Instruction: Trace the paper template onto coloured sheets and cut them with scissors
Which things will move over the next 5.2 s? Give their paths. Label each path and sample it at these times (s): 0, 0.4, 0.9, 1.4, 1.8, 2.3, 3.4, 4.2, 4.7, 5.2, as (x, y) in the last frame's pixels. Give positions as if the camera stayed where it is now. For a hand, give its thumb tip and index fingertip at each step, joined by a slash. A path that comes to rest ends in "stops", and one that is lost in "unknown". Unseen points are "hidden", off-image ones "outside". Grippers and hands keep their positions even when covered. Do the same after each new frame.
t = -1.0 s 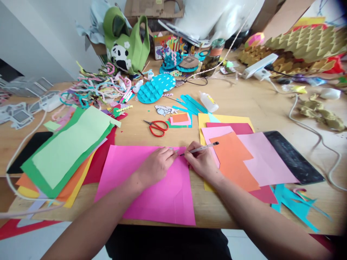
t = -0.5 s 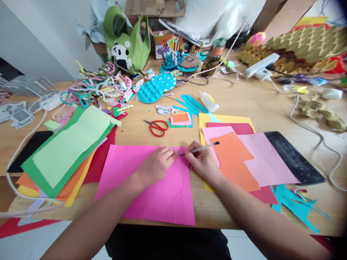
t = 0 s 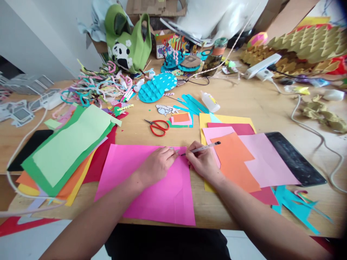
pen with black cap: (201, 149) (201, 149) (217, 153) (184, 164) (175, 163) (172, 168) (194, 147) (199, 153) (202, 158) (202, 158)
red-handled scissors: (157, 127) (157, 127) (157, 127) (157, 127) (157, 127) (157, 127) (157, 127) (152, 126) (186, 122) (192, 143)
small white paper template: (176, 150) (176, 150) (172, 153) (168, 153) (168, 153) (168, 155) hidden hidden hidden hidden
left hand: (172, 159)/(180, 155) (172, 159)/(180, 156) (160, 155)/(176, 150) (153, 150)/(164, 141) (153, 150)/(164, 139) (151, 151)/(162, 139) (156, 149)/(161, 141) (153, 148)/(155, 145) (153, 146)/(155, 148) (154, 147)/(158, 139)
right hand: (187, 152)/(190, 156) (187, 152)/(190, 156) (195, 146)/(195, 146) (175, 156)/(170, 148) (174, 153)/(166, 149) (173, 156)/(164, 154) (193, 135)/(184, 131) (155, 126)/(156, 123) (179, 127)/(185, 124) (183, 153)/(189, 146)

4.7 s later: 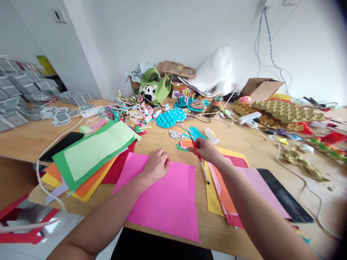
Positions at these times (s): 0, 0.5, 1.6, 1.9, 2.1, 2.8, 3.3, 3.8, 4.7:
large bright pink paper sheet: (158, 194) (161, 193) (178, 137) (167, 130) (162, 128) (156, 127) (161, 130) (161, 131) (164, 134)
red-handled scissors: (195, 147) (201, 162) (230, 160) (210, 160) (208, 161) (193, 172) (194, 172) (194, 172) (197, 172)
left hand: (167, 161)/(168, 163) (171, 160)/(175, 154) (160, 151)/(162, 148) (158, 152)/(154, 145) (154, 149)/(151, 142) (151, 146)/(148, 139) (155, 148)/(152, 141) (155, 148)/(152, 141) (159, 150)/(156, 145)
right hand: (189, 150)/(194, 148) (194, 168)/(198, 164) (213, 158)/(220, 160) (199, 159)/(205, 158) (198, 158)/(203, 158) (184, 168)/(191, 173) (184, 167)/(191, 174) (184, 167)/(193, 175) (185, 167)/(193, 177)

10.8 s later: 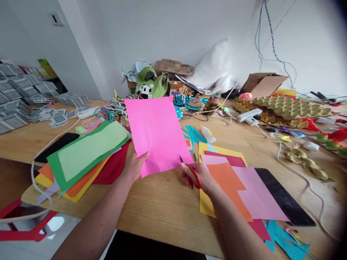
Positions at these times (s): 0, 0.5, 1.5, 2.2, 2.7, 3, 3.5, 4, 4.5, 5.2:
large bright pink paper sheet: (157, 135) (158, 139) (158, 138) (159, 137) (159, 139) (160, 139) (160, 139) (160, 139) (163, 141) (163, 141)
right hand: (178, 166)/(183, 179) (183, 161)/(183, 178) (176, 165)/(185, 177) (177, 165)/(183, 178) (177, 164)/(183, 177) (176, 164)/(183, 177) (178, 163)/(185, 179) stops

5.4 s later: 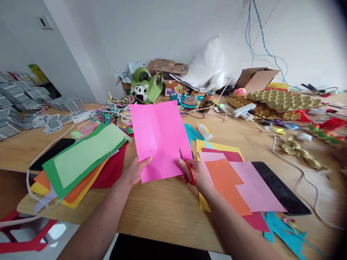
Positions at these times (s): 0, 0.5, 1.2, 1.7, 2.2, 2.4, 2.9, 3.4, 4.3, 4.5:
large bright pink paper sheet: (160, 140) (161, 141) (161, 141) (150, 136) (149, 138) (150, 138) (154, 140) stops
red-handled scissors: (188, 168) (187, 168) (187, 168) (197, 183) (203, 162) (201, 161) (195, 163) (194, 162) stops
left hand: (154, 157)/(153, 149) (154, 157)/(154, 149) (154, 158)/(154, 150) (141, 152)/(142, 146) (136, 154)/(138, 146) (136, 155)/(137, 145) (138, 156)/(140, 148) stops
right hand: (177, 159)/(184, 175) (176, 159)/(184, 175) (175, 161)/(183, 175) (183, 183)/(196, 186) (191, 168)/(205, 166) (190, 169)/(202, 167) (183, 169)/(200, 164) (183, 168)/(200, 164) (180, 168)/(198, 165) (179, 167)/(199, 166)

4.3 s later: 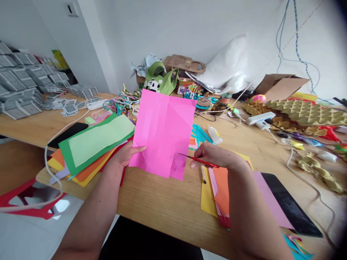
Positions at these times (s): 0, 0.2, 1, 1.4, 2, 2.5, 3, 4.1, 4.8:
large bright pink paper sheet: (163, 134) (164, 134) (164, 135) (163, 133) (164, 133) (165, 133) (165, 133) (150, 123) (138, 122)
red-handled scissors: (201, 161) (200, 161) (202, 163) (201, 162) (198, 163) (197, 163) (198, 164) (186, 143) (183, 157)
small bright pink paper piece: hidden hidden hidden hidden hidden hidden hidden (169, 145) (177, 172)
left hand: (147, 148)/(149, 142) (147, 148)/(149, 141) (147, 148)/(149, 139) (147, 148)/(149, 140) (147, 148)/(149, 142) (146, 148)/(149, 140) (146, 148)/(149, 142) (141, 142)/(142, 137) (134, 138)/(131, 132)
right hand: (187, 165)/(206, 165) (186, 165)/(206, 167) (189, 167)/(208, 166) (187, 166)/(207, 163) (185, 166)/(203, 165) (183, 165)/(204, 164) (184, 167)/(204, 165) (172, 143)/(178, 141) (179, 163)/(181, 161)

